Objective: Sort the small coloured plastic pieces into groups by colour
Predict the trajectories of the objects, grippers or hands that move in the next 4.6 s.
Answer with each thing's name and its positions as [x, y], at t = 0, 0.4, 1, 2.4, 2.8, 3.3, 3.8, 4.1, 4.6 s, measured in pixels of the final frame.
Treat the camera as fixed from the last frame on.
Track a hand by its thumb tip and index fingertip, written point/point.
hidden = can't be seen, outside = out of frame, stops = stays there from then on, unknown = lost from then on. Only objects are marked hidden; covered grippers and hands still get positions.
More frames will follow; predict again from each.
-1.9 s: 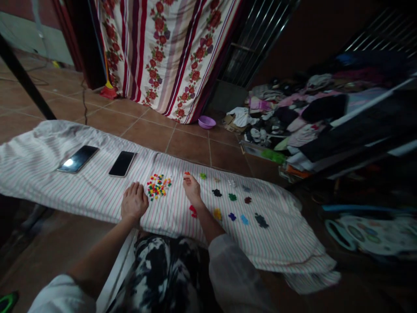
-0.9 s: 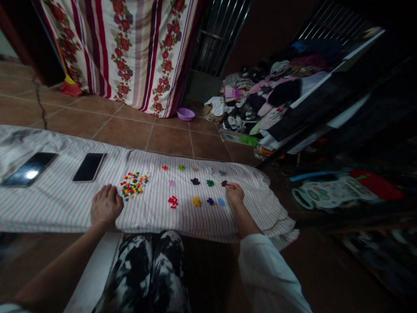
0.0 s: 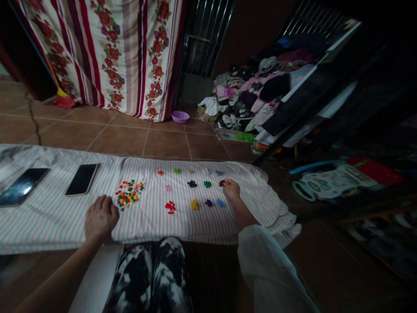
small brown plastic piece: hidden hidden hidden [129, 180] [136, 179] [169, 180] [212, 185] [226, 183] [225, 182]
right hand: [225, 184]/[222, 182] [221, 186]/[218, 184] [161, 188]/[156, 186] [131, 181]/[128, 181] [139, 182]/[136, 181] [171, 183]/[168, 180] [214, 186]/[211, 183] [230, 186]/[227, 184] [227, 184]/[224, 182]

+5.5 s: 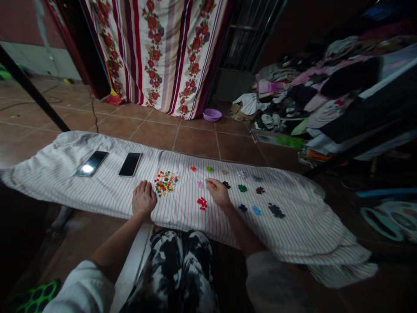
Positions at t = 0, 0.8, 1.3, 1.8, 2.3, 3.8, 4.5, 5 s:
small white plastic piece: hidden hidden [178, 180] [180, 181] [219, 181] hidden hidden hidden
right hand: [209, 184]/[205, 181] [179, 182]/[177, 180] [181, 182]/[179, 181] [182, 184]/[180, 182] [221, 184]/[219, 181] [236, 183]/[232, 177] [182, 185]/[176, 181] [178, 184]/[175, 181]

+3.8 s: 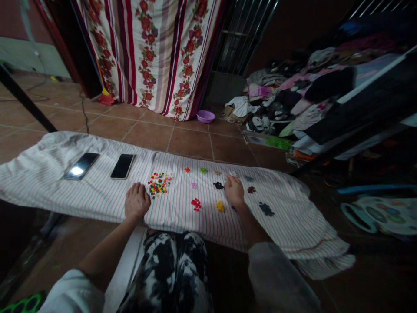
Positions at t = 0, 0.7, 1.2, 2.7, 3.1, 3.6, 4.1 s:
small dark green plastic piece: hidden hidden [168, 183] [202, 185] [236, 191] [240, 190] hidden
right hand: [229, 183]/[224, 177] [175, 187]/[169, 182] [171, 185]/[169, 183] [204, 188]/[201, 186] [238, 193]/[236, 190] [241, 195]/[238, 190] unknown

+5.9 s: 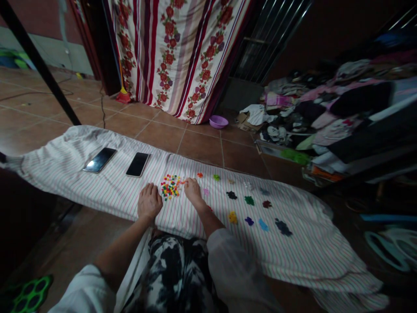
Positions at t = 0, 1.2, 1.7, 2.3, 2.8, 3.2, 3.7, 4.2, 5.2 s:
small white plastic piece: [184, 183] [206, 184] [224, 186] [251, 185] [251, 185] hidden hidden hidden hidden
right hand: [187, 184]/[185, 183] [211, 187]/[205, 184] [227, 189]/[223, 187] [254, 189]/[249, 185] [255, 188]/[251, 184] [244, 184]/[249, 181] [246, 185]/[246, 183] [246, 183]/[245, 184] [249, 190]/[248, 187]

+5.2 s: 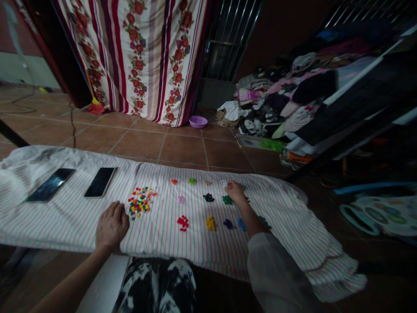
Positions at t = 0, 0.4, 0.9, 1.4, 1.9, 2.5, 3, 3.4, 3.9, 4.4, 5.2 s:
small beige plastic piece: hidden hidden hidden hidden hidden hidden [149, 200] [164, 194] [196, 185] [209, 180] [206, 181]
right hand: [226, 188]/[226, 185] [225, 188]/[225, 182] [227, 188]/[228, 181] [223, 189]/[219, 185] [177, 200]/[172, 198] [150, 202]/[147, 201] [152, 201]/[150, 202] [166, 198]/[163, 195] [197, 188]/[194, 186] [212, 183]/[208, 179] [210, 185]/[205, 180]

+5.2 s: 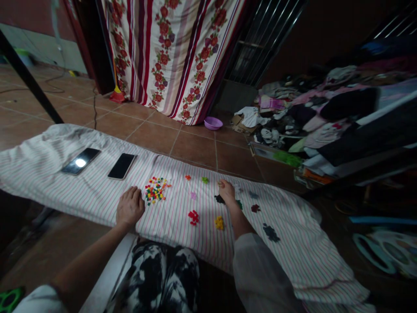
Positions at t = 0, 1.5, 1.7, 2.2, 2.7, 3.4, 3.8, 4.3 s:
small beige plastic piece: hidden [163, 187] [163, 187] [165, 188] [171, 186] [209, 184] [222, 185] [220, 185]
right hand: [222, 187]/[218, 181] [165, 191]/[164, 189] [165, 190]/[164, 189] [166, 190]/[166, 189] [172, 189]/[172, 188] [210, 185]/[209, 184] [224, 186]/[223, 186] [224, 188]/[222, 185]

